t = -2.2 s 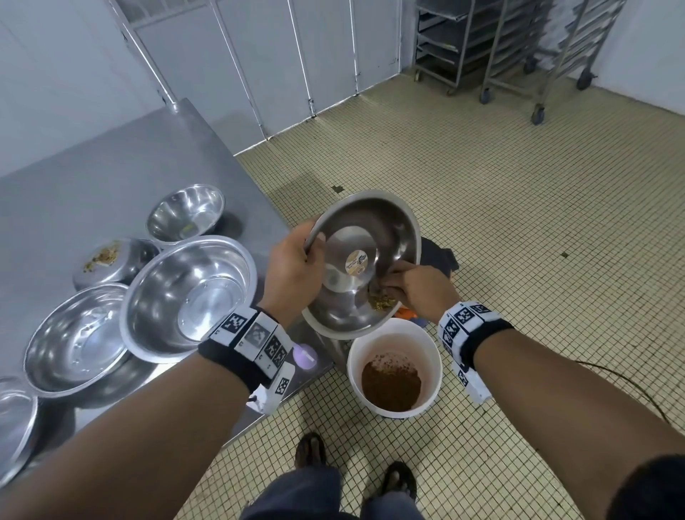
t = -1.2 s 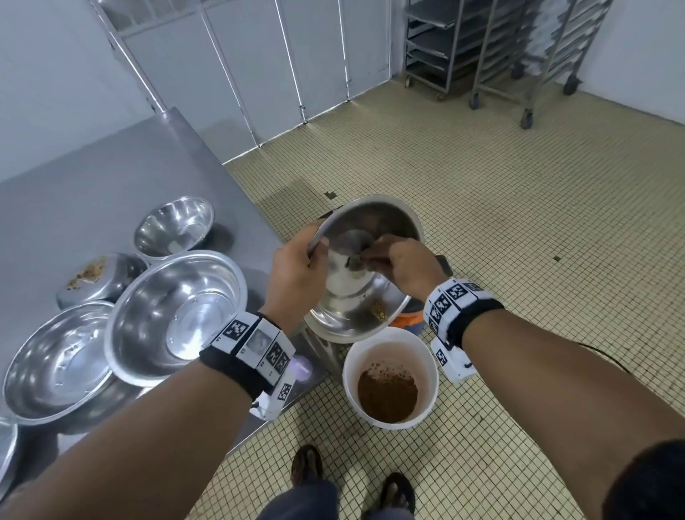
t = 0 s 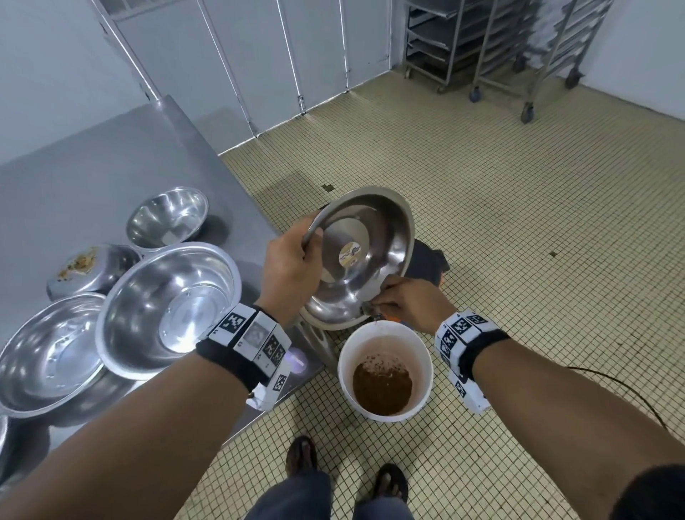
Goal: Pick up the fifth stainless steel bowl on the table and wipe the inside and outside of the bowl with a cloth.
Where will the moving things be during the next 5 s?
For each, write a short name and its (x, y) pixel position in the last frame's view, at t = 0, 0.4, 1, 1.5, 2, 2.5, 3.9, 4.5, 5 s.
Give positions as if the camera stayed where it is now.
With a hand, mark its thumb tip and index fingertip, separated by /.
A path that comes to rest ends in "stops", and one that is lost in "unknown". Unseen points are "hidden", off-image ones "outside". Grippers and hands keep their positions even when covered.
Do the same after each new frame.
stainless steel bowl with sticker: (356, 257) (356, 254) (345, 258) (336, 263) (321, 256) (313, 257) (312, 279) (320, 298) (329, 316)
grey-brown cloth: (371, 307) (362, 252) (351, 301) (356, 259) (351, 301) (328, 242) (316, 260) (342, 271) (344, 251)
left hand: (314, 229)/(327, 242) (312, 225)/(320, 237) (299, 228)/(309, 241) (290, 233)/(304, 232) (271, 227)/(281, 242) (259, 226)/(273, 226) (246, 237)/(259, 247) (254, 260)/(266, 265) (267, 278)/(282, 276)
right hand: (373, 306)/(372, 310) (373, 253)/(372, 250) (355, 303)/(353, 302) (366, 261)/(359, 258) (352, 301)/(348, 299) (349, 238)/(344, 231) (334, 252)/(317, 218) (347, 251)/(319, 217) (332, 217)/(307, 206)

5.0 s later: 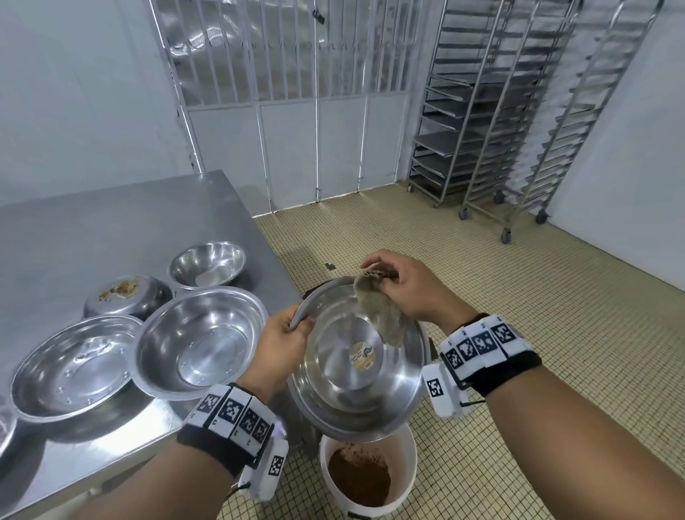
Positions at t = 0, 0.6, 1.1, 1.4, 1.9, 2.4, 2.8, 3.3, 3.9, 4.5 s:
stainless steel bowl with sticker: (359, 357) (359, 357) (361, 359) (367, 366) (358, 340) (347, 312) (360, 307) (402, 292) (397, 273) (389, 277)
grey-brown cloth: (380, 306) (371, 300) (376, 292) (387, 305) (389, 296) (384, 283) (389, 270) (434, 262) (440, 264) (431, 259)
left hand: (313, 319)/(328, 318) (317, 312)/(328, 316) (325, 309)/(336, 312) (328, 314)/(339, 317) (322, 292)/(330, 297) (315, 264)/(315, 275) (331, 259)/(335, 265) (365, 250)/(374, 256) (353, 245)/(360, 245) (358, 234)/(360, 244)
right hand: (374, 280)/(360, 268) (374, 279)/(373, 274) (372, 301)/(374, 275) (384, 308)/(385, 280) (385, 294)/(393, 277) (380, 278)/(394, 270) (389, 265)/(401, 256) (430, 256)/(446, 250) (436, 255)/(451, 249) (429, 255)/(443, 249)

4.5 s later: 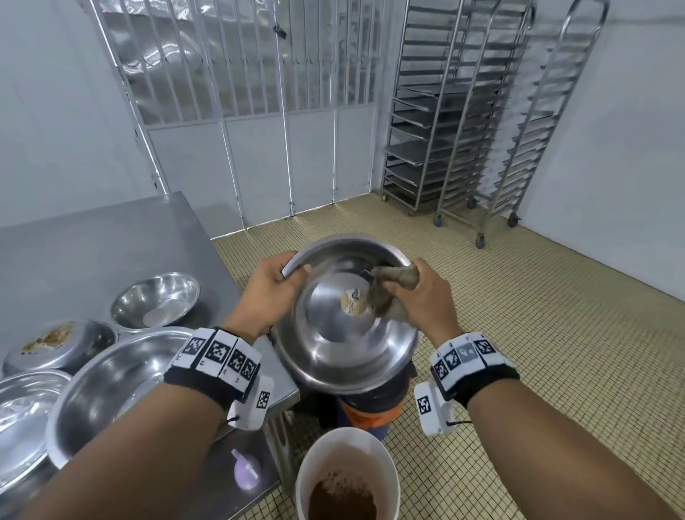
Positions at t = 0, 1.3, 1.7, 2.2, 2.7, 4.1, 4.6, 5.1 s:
stainless steel bowl with sticker: (345, 313) (347, 268) (346, 290) (348, 293) (350, 290) (343, 269) (345, 267) (349, 306)
grey-brown cloth: (390, 289) (396, 278) (389, 256) (394, 263) (397, 264) (397, 270) (397, 266) (384, 263)
left hand: (307, 268)/(309, 279) (291, 248)/(300, 247) (318, 243)/(326, 228) (317, 249)/(325, 260) (317, 248)/(322, 260) (290, 246)/(299, 255) (290, 250)/(300, 246) (316, 258)/(322, 263)
right hand: (387, 284)/(401, 278) (393, 267)/(412, 266) (391, 256)/(398, 248) (388, 264)/(404, 245) (393, 266)/(413, 252) (388, 266)/(411, 256) (392, 259)/(409, 253) (391, 268)/(390, 258)

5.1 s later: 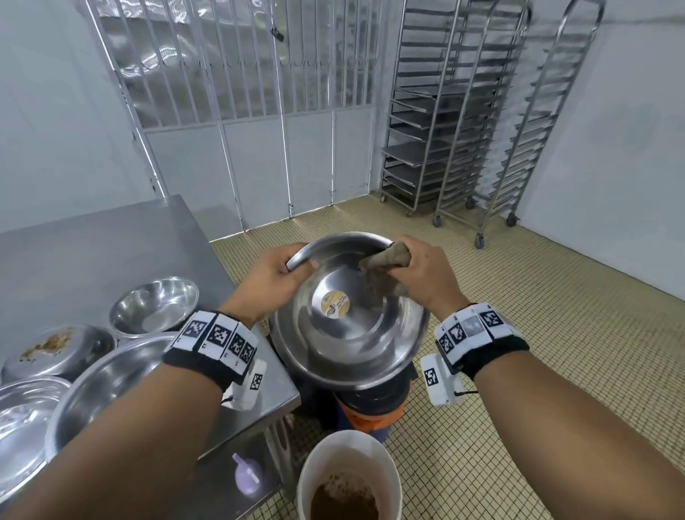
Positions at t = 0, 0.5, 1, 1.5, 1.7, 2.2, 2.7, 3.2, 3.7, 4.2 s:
stainless steel bowl with sticker: (349, 310) (351, 296) (347, 259) (351, 269) (348, 261) (348, 302) (358, 293) (353, 283) (362, 304) (354, 288)
grey-brown cloth: (383, 267) (397, 267) (400, 273) (404, 265) (403, 260) (387, 258) (398, 254) (402, 263) (399, 260) (405, 271)
left hand: (315, 263)/(321, 268) (315, 257)/(319, 266) (293, 238)/(302, 242) (301, 246)/(311, 249) (294, 241)/(304, 248) (321, 252)/(330, 247) (310, 251)/(322, 248) (302, 247)/(315, 243) (315, 260)/(325, 264) (302, 252)/(316, 250)
right hand: (391, 271)/(390, 262) (393, 265)/(408, 258) (388, 277)/(413, 259) (390, 268)/(414, 252) (391, 261)/(413, 247) (398, 267)/(389, 249) (399, 256)/(410, 227) (397, 259)/(411, 248) (402, 261)/(411, 242) (397, 272)/(410, 257)

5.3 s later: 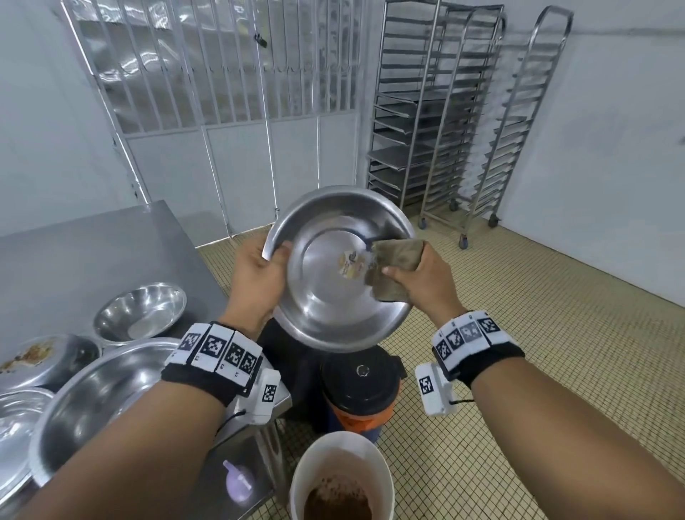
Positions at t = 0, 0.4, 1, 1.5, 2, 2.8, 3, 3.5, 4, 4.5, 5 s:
stainless steel bowl with sticker: (339, 268) (345, 271) (344, 266) (344, 250) (338, 258) (342, 242) (333, 260) (319, 321) (313, 311) (334, 338) (317, 315)
grey-brown cloth: (393, 268) (398, 262) (394, 240) (397, 238) (390, 236) (398, 244) (387, 249) (336, 304) (347, 293) (333, 308) (348, 327)
left hand: (288, 243)/(301, 242) (293, 245)/(304, 244) (299, 235)/(304, 229) (289, 230)/(300, 229) (289, 224)/(298, 219) (276, 224)/(256, 217) (297, 209)/(309, 243) (299, 265)/(293, 270) (291, 272)/(296, 290) (299, 282)/(303, 304) (277, 271)/(281, 294)
right hand: (384, 268)/(404, 250) (389, 260)/(408, 246) (385, 244)/(398, 226) (394, 234)/(410, 222) (387, 238)/(397, 220) (398, 241)/(406, 227) (386, 249)/(392, 239) (341, 330)/(345, 299) (351, 293)/(341, 276) (338, 291)/(336, 269) (351, 334)/(365, 296)

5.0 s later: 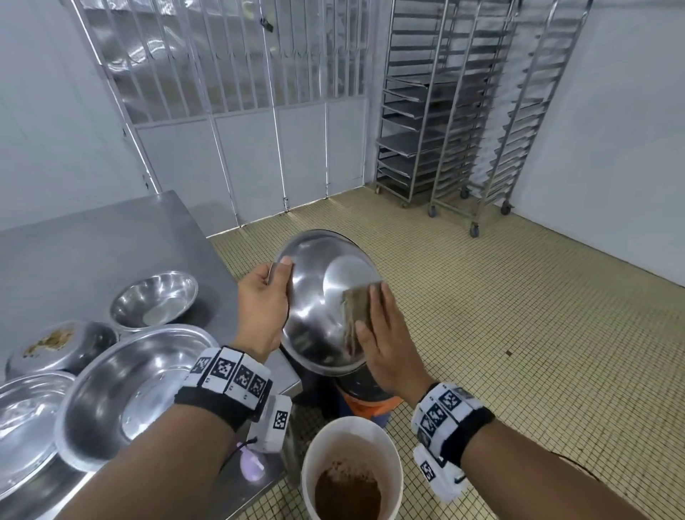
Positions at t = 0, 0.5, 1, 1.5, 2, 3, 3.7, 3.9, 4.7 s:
stainless steel bowl with sticker: (326, 302) (325, 296) (338, 319) (343, 333) (342, 335) (346, 330) (346, 315) (338, 303) (347, 303)
grey-brown cloth: (358, 314) (359, 303) (358, 272) (366, 281) (391, 297) (384, 290) (380, 284) (393, 273) (397, 271)
left hand: (286, 258)/(290, 281) (288, 252)/(292, 270) (314, 269)/(312, 290) (324, 273)/(320, 289) (317, 268)/(316, 286) (319, 263)/(317, 281) (327, 253)/(323, 273) (307, 241)/(304, 264) (304, 244)/(300, 268)
right hand: (360, 320)/(374, 283) (355, 312)/(370, 273) (368, 263)/(369, 238) (362, 263)/(354, 254) (378, 260)/(373, 287) (373, 253)/(359, 258) (370, 249)/(360, 248) (386, 246)/(375, 254) (391, 241)/(381, 255)

